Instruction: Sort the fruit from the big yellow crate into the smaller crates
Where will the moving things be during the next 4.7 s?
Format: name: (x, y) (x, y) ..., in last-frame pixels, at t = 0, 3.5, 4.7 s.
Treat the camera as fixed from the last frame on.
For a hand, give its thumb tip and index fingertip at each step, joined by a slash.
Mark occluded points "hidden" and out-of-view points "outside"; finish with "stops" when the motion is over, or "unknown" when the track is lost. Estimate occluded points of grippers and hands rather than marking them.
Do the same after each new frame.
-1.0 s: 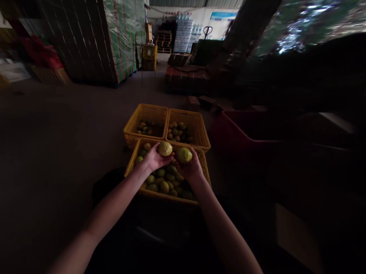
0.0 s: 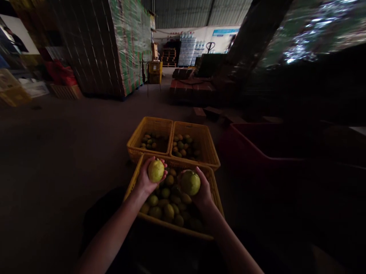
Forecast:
green lemon: hidden (177, 190) (186, 177)
left hand: (154, 157)/(160, 160) (140, 205)/(141, 193) (161, 157)/(164, 161)
right hand: (192, 166)/(185, 171) (176, 199)/(178, 196) (194, 169)/(183, 171)

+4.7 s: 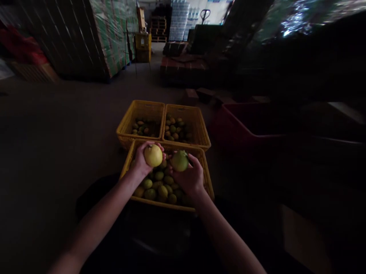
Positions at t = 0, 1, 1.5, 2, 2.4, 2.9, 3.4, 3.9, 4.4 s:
pale yellow lemon: (153, 156) (165, 160) (166, 160) (176, 157) (179, 153) (192, 149) (190, 148) (189, 148) (187, 148)
green lemon: (180, 161) (179, 165) (171, 145) (156, 146) (163, 147) (172, 149) (167, 145) (168, 141) (167, 139)
left hand: (153, 142)/(156, 146) (165, 147)/(172, 155) (162, 147)/(164, 150) (151, 137)/(158, 139) (158, 137)/(164, 138) (169, 140)/(172, 144) (159, 136)/(168, 143) (170, 146)/(164, 132) (158, 137)/(162, 134)
right hand: (188, 152)/(177, 155) (185, 154)/(175, 159) (166, 159)/(171, 141) (166, 161)/(176, 145) (169, 158)/(179, 143) (186, 149)/(190, 142) unknown

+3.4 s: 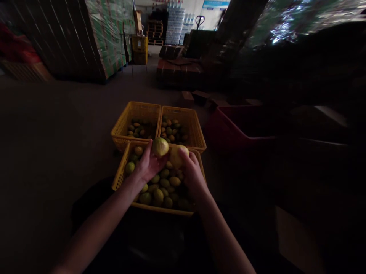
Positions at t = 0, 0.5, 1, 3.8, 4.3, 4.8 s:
pale yellow lemon: (185, 151) (183, 150) (181, 150) (171, 210) (167, 127) hidden
left hand: (153, 138)/(162, 145) (164, 148)/(158, 135) (152, 140)/(156, 136) (143, 180)/(142, 176) (131, 192)/(130, 187) (128, 193)/(128, 190)

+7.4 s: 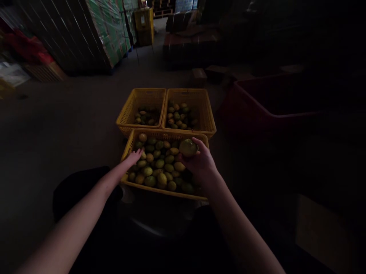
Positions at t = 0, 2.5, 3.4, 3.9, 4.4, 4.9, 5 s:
oval green lemon: (188, 148) (160, 135) hidden hidden (174, 139) (173, 143) (173, 143)
yellow-green ridged lemon: hidden hidden (141, 149) (145, 143) (143, 140) (138, 144) (138, 145)
right hand: (191, 139)/(189, 142) (149, 138)/(158, 126) unknown

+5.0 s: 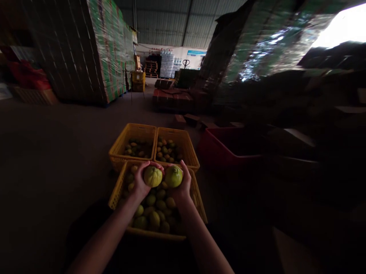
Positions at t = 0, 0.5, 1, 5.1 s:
yellow-green ridged lemon: (153, 177) (148, 171) (147, 167) hidden
left hand: (149, 161)/(157, 167) (143, 161)/(150, 157) (143, 165)/(153, 163) unknown
right hand: (180, 160)/(172, 165) (178, 165)/(173, 163) (173, 163)/(169, 166) (174, 201)/(172, 202)

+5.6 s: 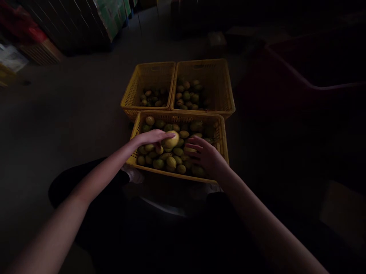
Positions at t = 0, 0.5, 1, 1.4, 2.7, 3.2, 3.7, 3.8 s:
green lemon with stem: (171, 139) (208, 150) (220, 142) (221, 119) (173, 120) (170, 108) (143, 103) (143, 104)
large yellow lemon: hidden hidden hidden (168, 118) (147, 122) (157, 126) (147, 124) (146, 124)
left hand: (171, 136)/(167, 143) (167, 158)/(170, 155) (172, 157)/(172, 154) (163, 116)/(160, 112) (141, 101)/(151, 111) (146, 107)/(162, 109) (135, 94)/(153, 98) (131, 94)/(146, 96)
right hand: (195, 137)/(190, 139) (207, 137)/(205, 137) (227, 134)/(223, 133) (233, 114)/(230, 113) (182, 105)/(171, 111) (185, 103)/(177, 97) (139, 136)/(143, 105) (139, 138)/(143, 104)

